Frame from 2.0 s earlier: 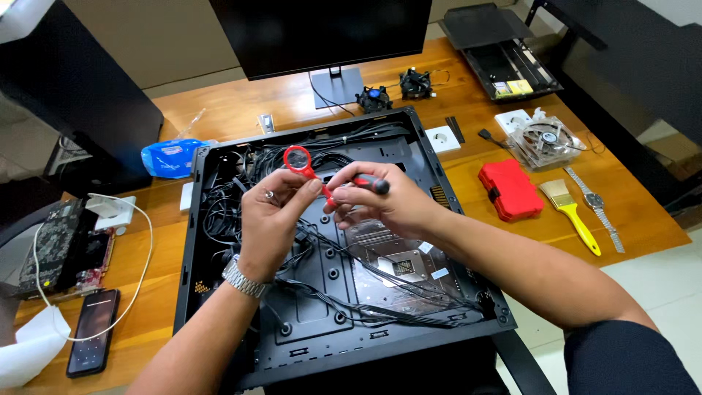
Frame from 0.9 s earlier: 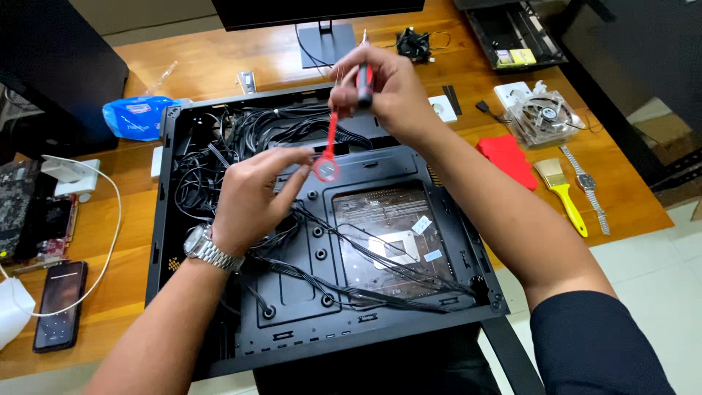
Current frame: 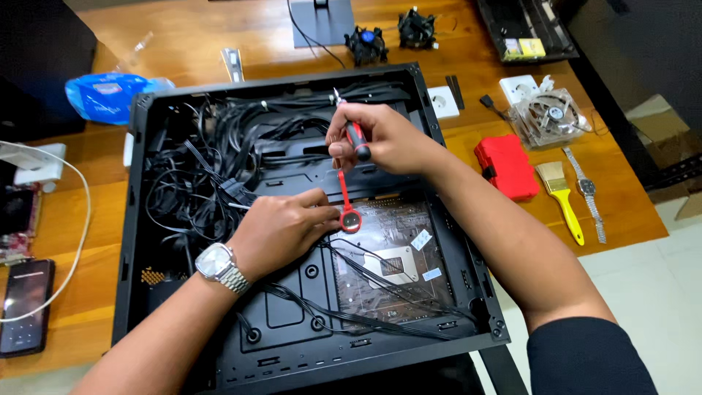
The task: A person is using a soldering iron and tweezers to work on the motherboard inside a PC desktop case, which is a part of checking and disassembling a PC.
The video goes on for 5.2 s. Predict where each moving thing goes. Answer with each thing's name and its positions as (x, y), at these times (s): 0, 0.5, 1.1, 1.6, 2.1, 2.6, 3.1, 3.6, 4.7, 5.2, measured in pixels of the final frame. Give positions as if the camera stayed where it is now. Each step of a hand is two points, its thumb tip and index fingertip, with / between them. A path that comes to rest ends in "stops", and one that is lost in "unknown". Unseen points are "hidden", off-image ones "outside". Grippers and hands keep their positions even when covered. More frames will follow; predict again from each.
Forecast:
red magnifier tweezers: (344, 191) (337, 190) (347, 177) (348, 186) (348, 186) (350, 187) (351, 189) (352, 175) (351, 166) (352, 166)
red and black screwdriver: (353, 129) (348, 137) (359, 127) (358, 135) (359, 137) (359, 136) (357, 139) (362, 125) (363, 118) (364, 118)
left hand: (333, 224)/(333, 222) (328, 225)/(320, 230) (343, 221)/(338, 222) (346, 224)/(335, 223) (347, 232)/(336, 224) (347, 231)/(338, 223) (349, 232)/(340, 224) (348, 222)/(341, 210) (345, 215)/(345, 201) (346, 212)/(345, 202)
right hand: (328, 154)/(331, 145) (324, 158)/(326, 153) (335, 145)/(341, 144) (338, 156)/(343, 151) (337, 160)/(345, 149) (339, 153)/(345, 147) (362, 157)/(345, 149) (342, 141)/(348, 136) (341, 134)/(346, 129) (343, 134)/(347, 129)

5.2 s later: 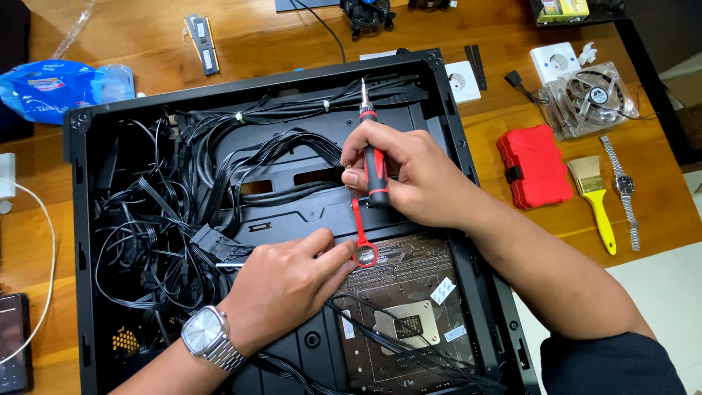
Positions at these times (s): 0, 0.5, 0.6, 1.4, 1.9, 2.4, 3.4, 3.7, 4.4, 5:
red magnifier tweezers: (359, 219) (355, 220) (355, 220) (350, 222) (348, 225) (342, 226) (341, 228) (340, 227) stops
left hand: (351, 263)/(349, 249) (346, 264)/(345, 251) (345, 264)/(344, 251) (342, 264)/(334, 255) (337, 271)/(334, 255) (330, 268)/(322, 261) (325, 263)/(325, 257) (323, 264)/(324, 257) stops

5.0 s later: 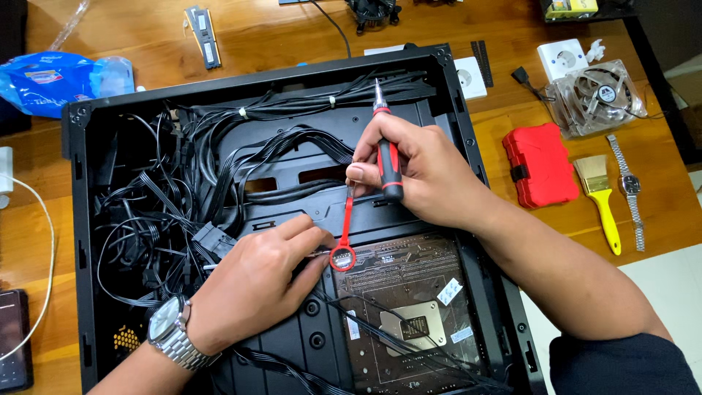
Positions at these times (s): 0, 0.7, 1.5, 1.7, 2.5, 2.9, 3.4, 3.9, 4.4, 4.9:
red magnifier tweezers: (347, 222) (348, 220) (347, 223) (346, 225) (350, 222) (353, 221) (358, 219) (364, 220) (378, 220) (395, 213)
red and black screwdriver: (386, 148) (386, 147) (384, 150) (381, 152) (386, 153) (387, 153) (388, 152) (391, 154) (410, 155) (434, 152)
left hand: (328, 259)/(327, 251) (328, 257)/(329, 250) (334, 259)/(329, 250) (335, 259)/(330, 250) (333, 259)/(334, 250) (334, 259)/(339, 247) (329, 261)/(345, 245) (327, 262)/(352, 245) (339, 271)/(367, 242) (342, 275)/(364, 242)
right hand: (348, 172)/(363, 167) (347, 171)/(362, 166) (345, 178)/(358, 167) (343, 199)/(354, 171) (345, 190)/(352, 169) (345, 189)/(355, 169) (347, 186)/(357, 170) (350, 186)/(362, 173) (373, 180)/(381, 166) (395, 174)/(403, 161)

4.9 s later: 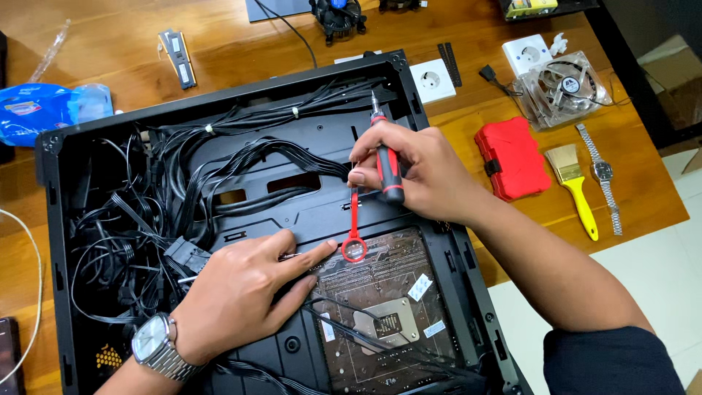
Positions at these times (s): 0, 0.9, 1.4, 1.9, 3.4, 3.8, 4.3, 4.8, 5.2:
red magnifier tweezers: (354, 215) (376, 209) (385, 207) (393, 205) (413, 201) (417, 201) (414, 203) (416, 208) (406, 214)
red and black screwdriver: (386, 155) (411, 150) (420, 148) (432, 146) (454, 142) (458, 142) (456, 142) (461, 145) (456, 147)
thin metal rod tool: (246, 266) (246, 265) (244, 264) (245, 264) (243, 265) (242, 267) (249, 255) (318, 243) (279, 244)
left hand: (312, 279)/(332, 245) (314, 280)/(334, 243) (313, 279)/(334, 243) (312, 280)/(334, 244) (311, 282)/(334, 242) (301, 275)/(318, 225) (275, 260)/(281, 242) (287, 262)/(305, 212) (290, 287)/(299, 240)
right hand: (351, 178)/(358, 165) (376, 176)/(379, 159) (385, 173)/(390, 157) (395, 170)/(400, 153) (415, 165)/(420, 149) (420, 164)/(424, 149) (419, 162)/(422, 150) (421, 164)/(425, 151) (415, 164)/(419, 151)

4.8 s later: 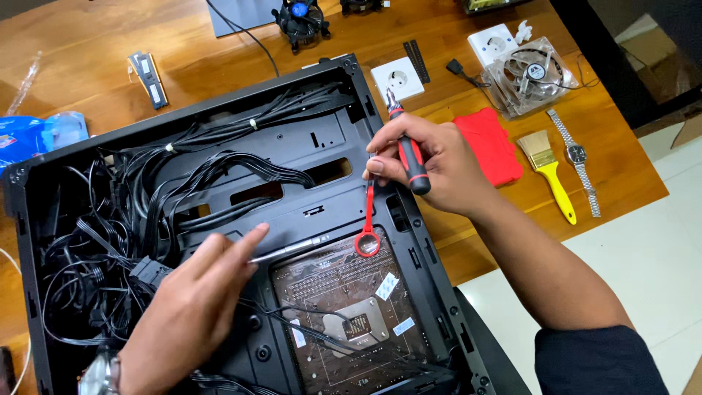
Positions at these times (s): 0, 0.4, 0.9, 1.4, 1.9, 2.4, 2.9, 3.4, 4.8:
red magnifier tweezers: (370, 210) (359, 217) (337, 227) (315, 227) (312, 227) (313, 228) (315, 227) (314, 230) (271, 249)
red and black screwdriver: (407, 145) (401, 147) (370, 157) (351, 170) (349, 170) (349, 170) (351, 168) (350, 166) (319, 199)
thin metal rod tool: (280, 251) (232, 257) (255, 250) (248, 247) (249, 247) (250, 246) (252, 247) (227, 247) (219, 244)
left hand: (250, 273)/(264, 223) (246, 298)/(251, 251) (241, 258)/(250, 250) (228, 243)/(245, 244) (230, 242)/(248, 242) (233, 242)/(248, 243) (235, 242)/(251, 244) (203, 237)/(218, 244) (205, 228)/(214, 244)
right hand: (370, 166)/(373, 153) (363, 167)/(367, 154) (336, 180)/(339, 169) (315, 195)/(320, 180) (312, 195)/(320, 180) (314, 194)/(319, 179) (315, 190)/(320, 177) (317, 187)/(322, 179) (280, 227)/(287, 207)

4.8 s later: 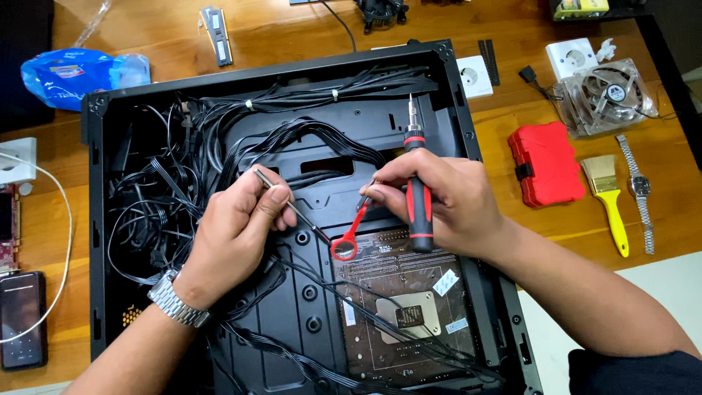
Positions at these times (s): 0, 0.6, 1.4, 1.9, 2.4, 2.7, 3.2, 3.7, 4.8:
red magnifier tweezers: (358, 221) (361, 222) (353, 230) (352, 226) (350, 231) (348, 233) (353, 232) (359, 216) (350, 232)
red and black screwdriver: (417, 179) (408, 157) (443, 146) (413, 119) (346, 164) (341, 170) (352, 163) (380, 137) (359, 134)
thin metal rod tool: (293, 207) (294, 209) (295, 209) (296, 210) (294, 209) (295, 210) (291, 206) (290, 206) (329, 245)
left hand: (283, 189)/(287, 207) (283, 187)/(293, 204) (284, 187)/(293, 204) (283, 187)/(295, 205) (281, 187)/(293, 205) (282, 187)/(294, 204) (275, 180)/(288, 197) (272, 178)/(285, 195) (318, 220)/(332, 239)
right hand: (370, 200)/(381, 181) (375, 167)/(380, 156) (364, 240)/(413, 165) (366, 194)/(387, 190) (365, 205)/(366, 214) (361, 203)/(360, 214) (361, 219)/(377, 226) (368, 206)/(395, 214) (348, 211)/(357, 220)

